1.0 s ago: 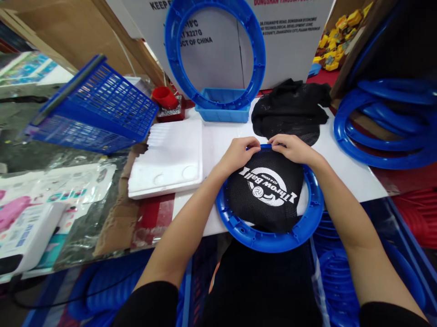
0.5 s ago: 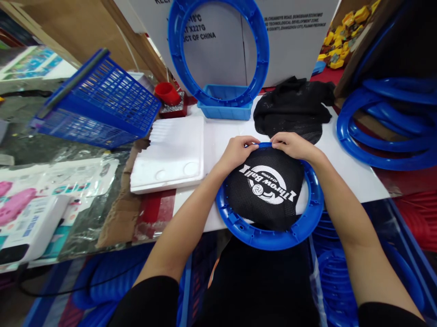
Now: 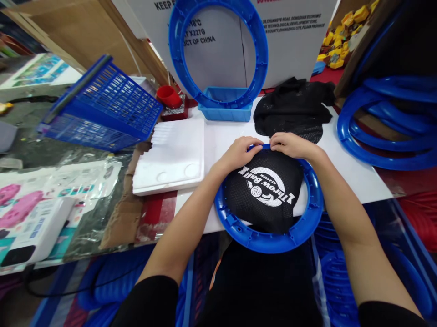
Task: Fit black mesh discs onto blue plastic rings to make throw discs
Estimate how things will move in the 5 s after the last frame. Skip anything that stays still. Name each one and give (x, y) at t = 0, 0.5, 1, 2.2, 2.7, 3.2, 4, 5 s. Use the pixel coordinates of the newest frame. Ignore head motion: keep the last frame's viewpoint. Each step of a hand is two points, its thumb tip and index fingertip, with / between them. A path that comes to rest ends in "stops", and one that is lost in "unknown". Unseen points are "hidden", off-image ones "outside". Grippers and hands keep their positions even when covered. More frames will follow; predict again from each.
blue plastic ring with pegs: (269, 198) (271, 202) (268, 202) (273, 186) (273, 186) (271, 191) stops
black mesh disc with Throw Ball logo: (264, 191) (265, 193) (262, 195) (272, 183) (271, 182) (269, 188) stops
left hand: (261, 148)/(266, 147) (265, 151)/(271, 150) (261, 154)/(262, 154) (260, 161)/(253, 159) (250, 151)/(249, 151) (249, 151)/(248, 151) (251, 148)/(250, 144) (250, 149)/(250, 148)
right hand: (271, 148)/(270, 152) (274, 152)/(272, 156) (289, 142)/(288, 143) (284, 160)/(283, 154) (290, 147)/(292, 148) (288, 151)/(287, 152) (290, 149)/(293, 153) (292, 150)/(293, 153)

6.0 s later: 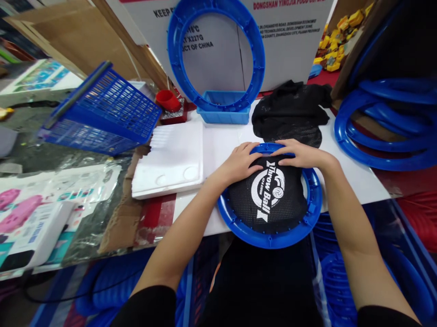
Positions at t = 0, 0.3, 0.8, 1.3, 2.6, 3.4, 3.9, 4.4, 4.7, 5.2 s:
blue plastic ring with pegs: (269, 194) (271, 202) (271, 199) (271, 199) (271, 203) (269, 210) (269, 209) (268, 209) (269, 199) (266, 182)
black mesh disc with Throw Ball logo: (267, 191) (267, 197) (268, 194) (269, 193) (268, 198) (267, 204) (268, 203) (266, 204) (267, 194) (265, 176)
left hand: (261, 167)/(264, 159) (256, 159)/(255, 159) (256, 154)/(253, 151) (255, 153)/(254, 150) (263, 168)/(263, 162) (257, 158)/(258, 159) (257, 159)/(260, 157) (257, 163)/(267, 164) (257, 157)/(259, 158) (237, 148)/(236, 153)
right hand: (280, 162)/(271, 156) (279, 157)/(281, 158) (279, 151)/(278, 154) (279, 151)/(280, 154) (273, 158)/(273, 159) (266, 158)/(266, 160) (267, 158)/(268, 162) (270, 154)/(267, 156) (289, 137)/(290, 139) (282, 160)/(281, 155)

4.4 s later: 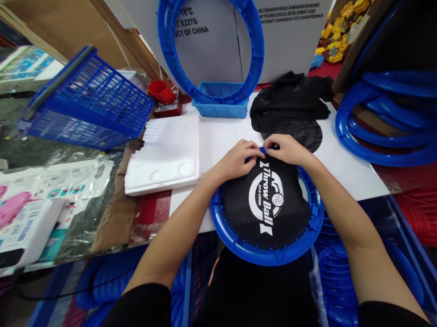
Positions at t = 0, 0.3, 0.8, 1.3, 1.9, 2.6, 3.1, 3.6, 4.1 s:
blue plastic ring with pegs: (267, 205) (268, 195) (265, 178) (264, 183) (273, 205) (271, 204) (270, 203) (268, 203) (267, 201)
black mesh disc with Throw Ball logo: (265, 200) (266, 190) (264, 172) (263, 177) (272, 200) (271, 198) (269, 198) stops
left hand: (256, 159)/(266, 160) (256, 152)/(258, 153) (235, 143)/(234, 147) (247, 151)/(247, 150) (265, 174)/(262, 160) (258, 158)/(252, 158) (254, 150)/(252, 154) stops
right hand: (269, 149)/(266, 151) (290, 131)/(290, 133) (281, 155)/(280, 150) (282, 157)/(280, 155) (277, 175)/(277, 168) (279, 158)/(279, 154) (277, 154)/(277, 152) (278, 152)/(280, 155) (279, 152)/(281, 155)

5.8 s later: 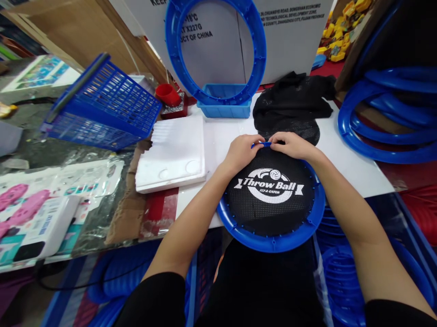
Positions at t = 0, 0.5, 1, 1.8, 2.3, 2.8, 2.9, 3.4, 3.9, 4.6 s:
blue plastic ring with pegs: (270, 197) (271, 197) (269, 199) (267, 204) (267, 204) (267, 202) (264, 204) (265, 207) outside hidden
black mesh disc with Throw Ball logo: (269, 191) (270, 190) (268, 192) (268, 195) (268, 195) (274, 191) (271, 192) (272, 193) (264, 270) (256, 302)
smooth blue plastic cover ring: (389, 122) (389, 122) (389, 122) (402, 120) outside (290, 179) (285, 181) (282, 188) (263, 199) (264, 268)
left hand: (263, 145)/(265, 144) (260, 146)/(263, 146) (272, 165)/(274, 151) (304, 213)/(305, 184) (255, 266)/(259, 280) (274, 241)/(270, 219) (278, 246)/(273, 222) (303, 252)/(295, 226) outside/(304, 264) outside/(306, 275)
right hand: (271, 146)/(270, 149) (271, 146)/(271, 148) (273, 145)/(271, 147) (354, 142)/(359, 131) outside (352, 205)/(339, 193) (342, 214)/(332, 207) (325, 235)/(303, 220) outside/(388, 326) unknown

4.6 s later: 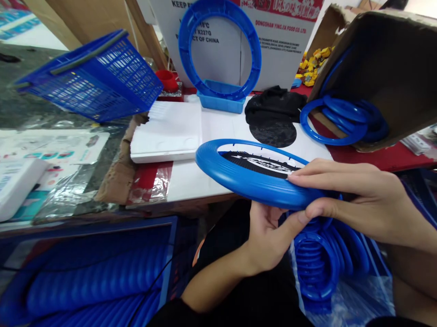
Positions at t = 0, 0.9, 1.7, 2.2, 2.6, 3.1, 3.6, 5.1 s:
blue plastic ring with pegs: (263, 178) (276, 180) (281, 175) (269, 178) (269, 177) (270, 177) stops
black mesh disc with Throw Ball logo: (263, 166) (276, 165) (283, 167) (271, 173) stops
smooth blue plastic cover ring: hidden (296, 168) (297, 165) (276, 173) (274, 173) (277, 173) (279, 173) (276, 170)
left hand: (309, 212)/(285, 171) (313, 218)/(291, 176) (281, 214)/(284, 197) (260, 202)/(257, 210) (257, 204)/(253, 203) (257, 205)/(251, 197) (259, 204)/(252, 195) (260, 201)/(252, 192)
right hand: (305, 208)/(288, 182) (312, 209)/(301, 186) (298, 220)/(285, 201) (263, 226)/(259, 214) (267, 227)/(266, 211) (282, 223)/(275, 211) (283, 222)/(278, 209) (286, 216)/(278, 206)

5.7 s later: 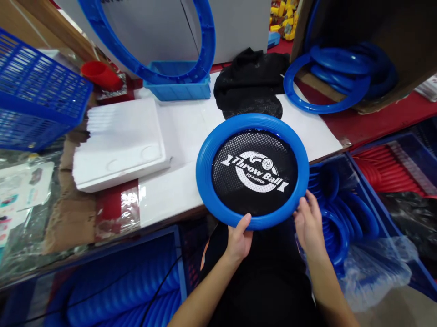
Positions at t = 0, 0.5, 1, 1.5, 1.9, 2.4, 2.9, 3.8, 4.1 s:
blue plastic ring with pegs: (253, 172) (248, 179) (249, 181) (254, 175) (254, 176) (246, 182) (247, 184) (268, 208) (265, 237)
black mesh disc with Throw Ball logo: (254, 172) (250, 180) (251, 181) (254, 172) (254, 169) (248, 181) (249, 184) (271, 215) hidden
smooth blue plastic cover ring: (253, 171) (248, 178) (249, 180) (254, 174) (254, 175) (246, 182) (247, 184) (268, 208) (265, 239)
left hand: (250, 213)/(240, 200) (248, 220)/(241, 209) (246, 218)/(234, 205) (246, 210)/(238, 202) (239, 204)/(238, 196) (237, 221)/(231, 213) (233, 222)/(228, 208) (231, 241)/(223, 239) (239, 247)/(243, 249)
right hand: (300, 201)/(302, 187) (296, 191)/(293, 185) (295, 196)/(292, 188) (296, 185)/(294, 180) (305, 175)/(304, 168) (294, 177)/(292, 172) (298, 176)/(293, 169) (318, 201)/(331, 170) (281, 256)/(270, 245)

